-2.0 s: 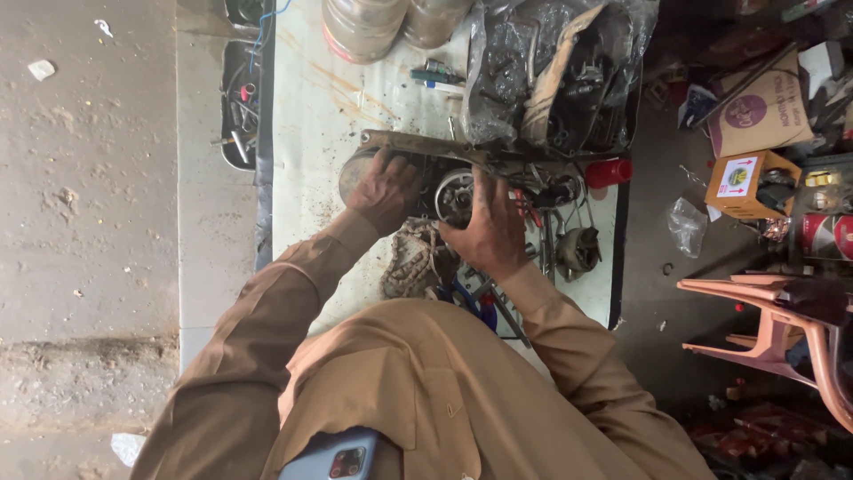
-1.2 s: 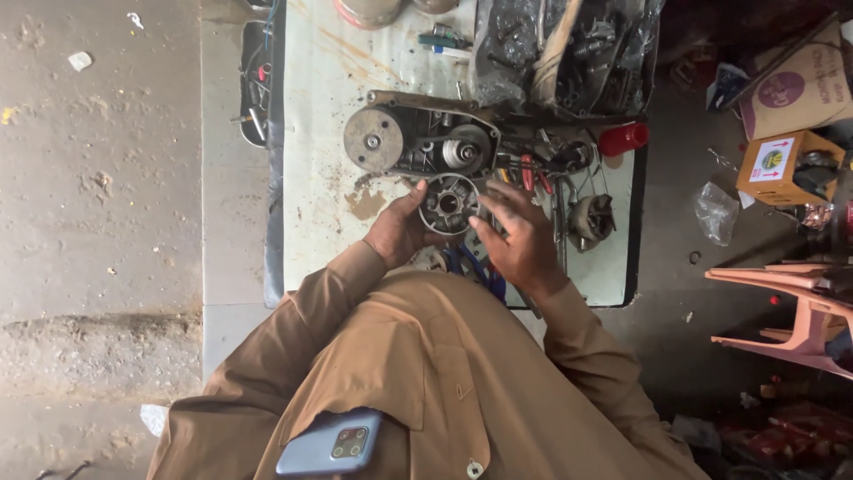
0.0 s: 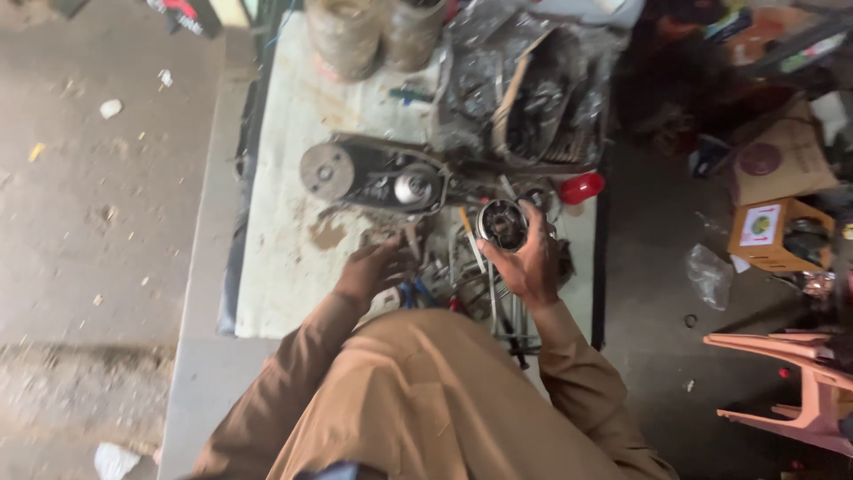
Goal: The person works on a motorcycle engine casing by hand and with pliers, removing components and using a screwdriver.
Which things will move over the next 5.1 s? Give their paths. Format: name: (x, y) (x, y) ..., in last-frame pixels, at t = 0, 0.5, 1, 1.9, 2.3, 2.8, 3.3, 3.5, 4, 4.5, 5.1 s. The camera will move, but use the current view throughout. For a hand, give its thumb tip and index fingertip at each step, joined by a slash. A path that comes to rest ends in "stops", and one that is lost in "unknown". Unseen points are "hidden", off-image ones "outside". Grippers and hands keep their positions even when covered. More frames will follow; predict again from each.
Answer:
round metal clutch drum: (503, 224) (571, 100) (546, 66) (541, 79) stops
blue-handled pliers: (414, 289) (414, 289) (414, 289) (414, 289) (414, 289) (405, 296) (396, 295) (395, 297) (296, 249) (284, 240) (287, 231)
open motorcycle engine casing: (380, 176) (380, 176) (380, 176) (372, 195) (375, 187) (368, 180) (361, 189) (369, 193) (356, 195) (352, 192) (356, 186)
flat metal pulley disc: (327, 172) (327, 172) (327, 172) (309, 203) (314, 187) (307, 180) (301, 189) (307, 190) (296, 193) stops
left hand: (391, 243)/(401, 248) (366, 246)/(375, 247) (343, 263)/(352, 262) (316, 207)/(320, 202) (317, 186)/(304, 186) (325, 209)/(276, 155) (313, 225)/(278, 159) (319, 228)/(292, 160) (312, 230)/(294, 158) (299, 228)/(297, 161) (306, 228)/(304, 159)
right hand: (483, 242)/(518, 202) (548, 111)/(589, 84) (528, 74)/(569, 54) (498, 231)/(503, 224) (497, 277)/(503, 274) (426, 320)/(437, 304) (407, 317)/(420, 309) (404, 313)/(417, 306) (327, 293)/(321, 278) (333, 271)/(317, 260) (328, 249)/(308, 269)

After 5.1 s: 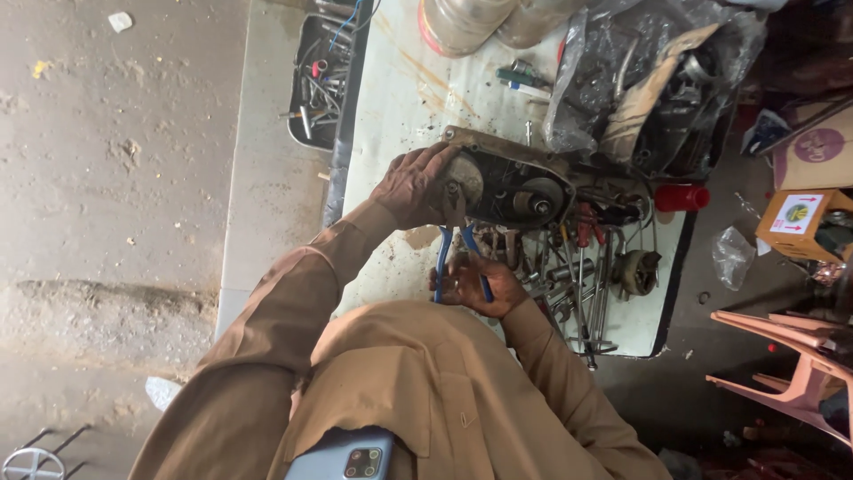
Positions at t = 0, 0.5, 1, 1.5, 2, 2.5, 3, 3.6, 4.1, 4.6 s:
blue-handled pliers: (456, 240) (473, 240) (473, 236) (508, 246) (510, 282) (503, 293) stops
left hand: (446, 223)/(453, 143) (443, 229)/(462, 158) (463, 225)/(452, 143) (453, 226)/(449, 167) (463, 204)/(461, 187) (439, 196)/(425, 172) (435, 196)/(425, 173) (438, 199)/(427, 174) stops
right hand: (476, 252)/(453, 271) (496, 244)/(477, 268) (497, 249)/(470, 260) (522, 271)/(518, 277) (517, 285)/(528, 274) (458, 202)/(470, 197) (450, 194)/(463, 184) (451, 198)/(462, 184) (453, 200)/(460, 187) (451, 198)/(467, 190)

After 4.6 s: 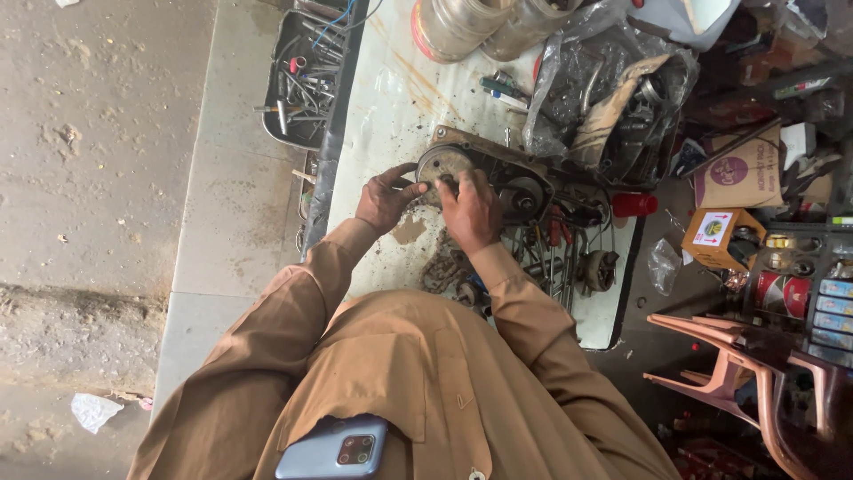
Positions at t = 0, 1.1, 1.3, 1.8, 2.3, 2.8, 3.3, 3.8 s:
left hand: (427, 188)/(415, 165) (424, 187)/(411, 164) (423, 186)/(410, 163) (424, 186)/(410, 163) (439, 187)/(416, 157) (441, 187)/(418, 149) (439, 190)/(411, 155) (436, 185)/(407, 148)
right hand: (439, 184)/(454, 177) (436, 183)/(451, 175) (438, 186)/(444, 171) (438, 186)/(446, 170) (457, 177)/(471, 179) (455, 179)/(469, 166) (460, 182)/(465, 168) (512, 263)/(509, 260)

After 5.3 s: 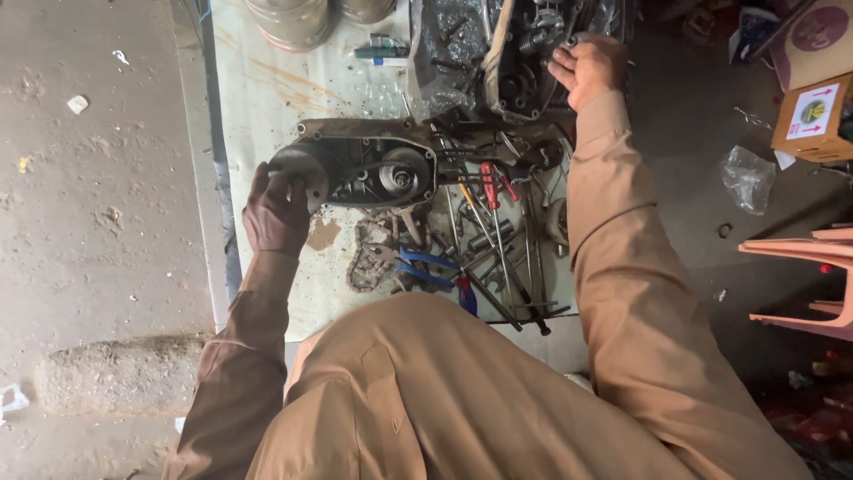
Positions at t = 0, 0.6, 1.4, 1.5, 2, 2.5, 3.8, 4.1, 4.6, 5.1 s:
blue-handled pliers: (416, 263) (416, 263) (416, 263) (416, 263) (399, 262) (398, 226) (344, 189) (349, 182) (347, 183) (357, 184)
open motorcycle engine casing: (363, 163) (358, 159) (349, 162) (345, 160) (365, 166) (353, 167) (352, 161) (349, 160) (344, 163) (342, 163)
flat metal pulley disc: (297, 179) (292, 175) (283, 171) (278, 170) (301, 173) (293, 176) stops
left hand: (300, 181)/(296, 175) (294, 177)/(288, 173) (282, 172)/(282, 176) (280, 170)/(276, 173) (341, 199)/(267, 139) (329, 200)/(263, 145) (330, 203)/(263, 150) (328, 201)/(264, 151) (325, 203)/(261, 154) (323, 200)/(262, 158)
right hand: (574, 50)/(580, 35) (579, 36)/(578, 32) (420, 233)/(423, 229) (421, 232)/(424, 228) (410, 278)/(409, 251) (398, 247)/(396, 232) (343, 177)/(346, 179) (347, 171)/(348, 174) (345, 176)/(345, 179) (354, 189)/(352, 188)

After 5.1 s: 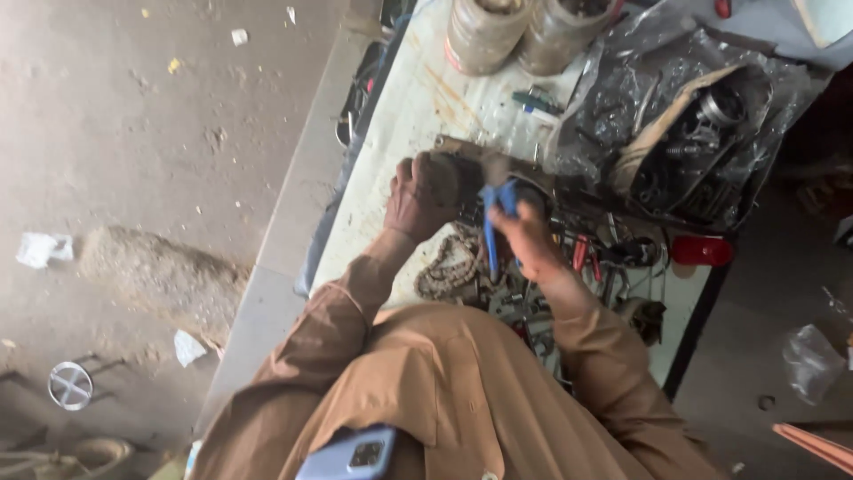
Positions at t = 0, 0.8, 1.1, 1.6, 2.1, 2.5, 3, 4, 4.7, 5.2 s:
blue-handled pliers: (497, 207) (503, 231) (507, 221) (529, 214) (529, 217) (485, 221) (497, 224) (523, 290) (522, 285) (509, 266)
open motorcycle engine casing: (489, 184) (506, 190) (506, 191) (502, 189) (501, 192) (507, 188) (502, 192) (496, 186) stops
left hand: (456, 208)/(426, 153) (466, 219)/(453, 148) (453, 212)/(458, 152) (453, 212)/(454, 155) (450, 217)/(455, 157) (450, 214)/(450, 158) (452, 203)/(445, 163) (430, 193)/(442, 185) (434, 194)/(437, 179) (444, 221)/(450, 148)
right hand: (494, 209)/(490, 208) (499, 235)/(492, 240) (498, 219)/(494, 222) (505, 221)/(499, 222) (502, 221)/(500, 217) (479, 231)/(479, 237) (489, 230)/(483, 228) (514, 294)/(509, 302) (514, 294)/(510, 302) (500, 283)/(496, 281)

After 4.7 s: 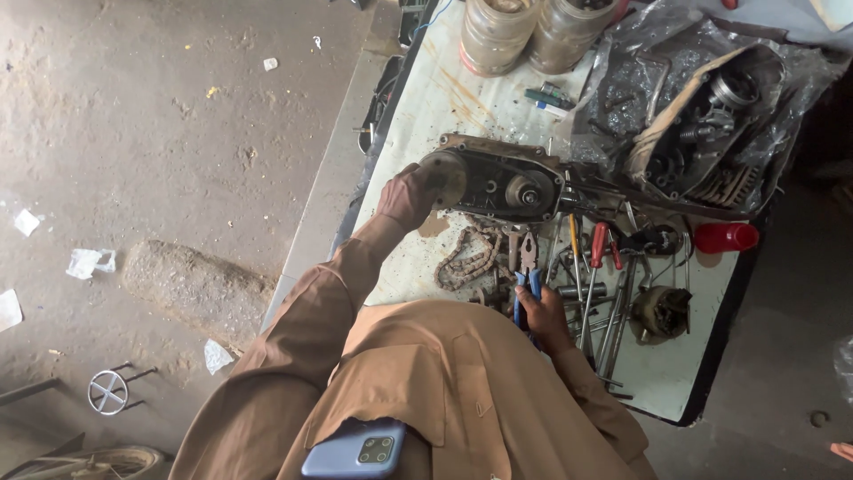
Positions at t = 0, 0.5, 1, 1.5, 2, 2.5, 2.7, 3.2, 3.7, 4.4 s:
blue-handled pliers: (528, 279) (513, 259) (498, 211) (488, 211) (485, 210) (517, 196) (516, 196) (501, 202) (503, 218) (471, 216)
open motorcycle engine casing: (498, 180) (497, 180) (497, 180) (487, 177) (489, 176) (483, 173) (482, 175) (479, 179) (482, 175) (486, 176)
left hand: (437, 189)/(440, 175) (447, 214)/(451, 143) (454, 209)/(449, 147) (446, 196)/(442, 151) (445, 194)/(438, 148) (441, 199)/(436, 154) (440, 198)/(435, 152) (438, 206)/(431, 154) (429, 230)/(407, 149) (436, 208)/(437, 156)
right hand: (520, 288)/(516, 296) (504, 275)/(501, 274) (497, 220)/(492, 221) (491, 214)/(486, 214) (493, 207)/(489, 211) (496, 213)/(495, 208) (492, 214)/(489, 210) (474, 218)/(471, 225) (495, 228)/(490, 236) (482, 211)/(476, 218)

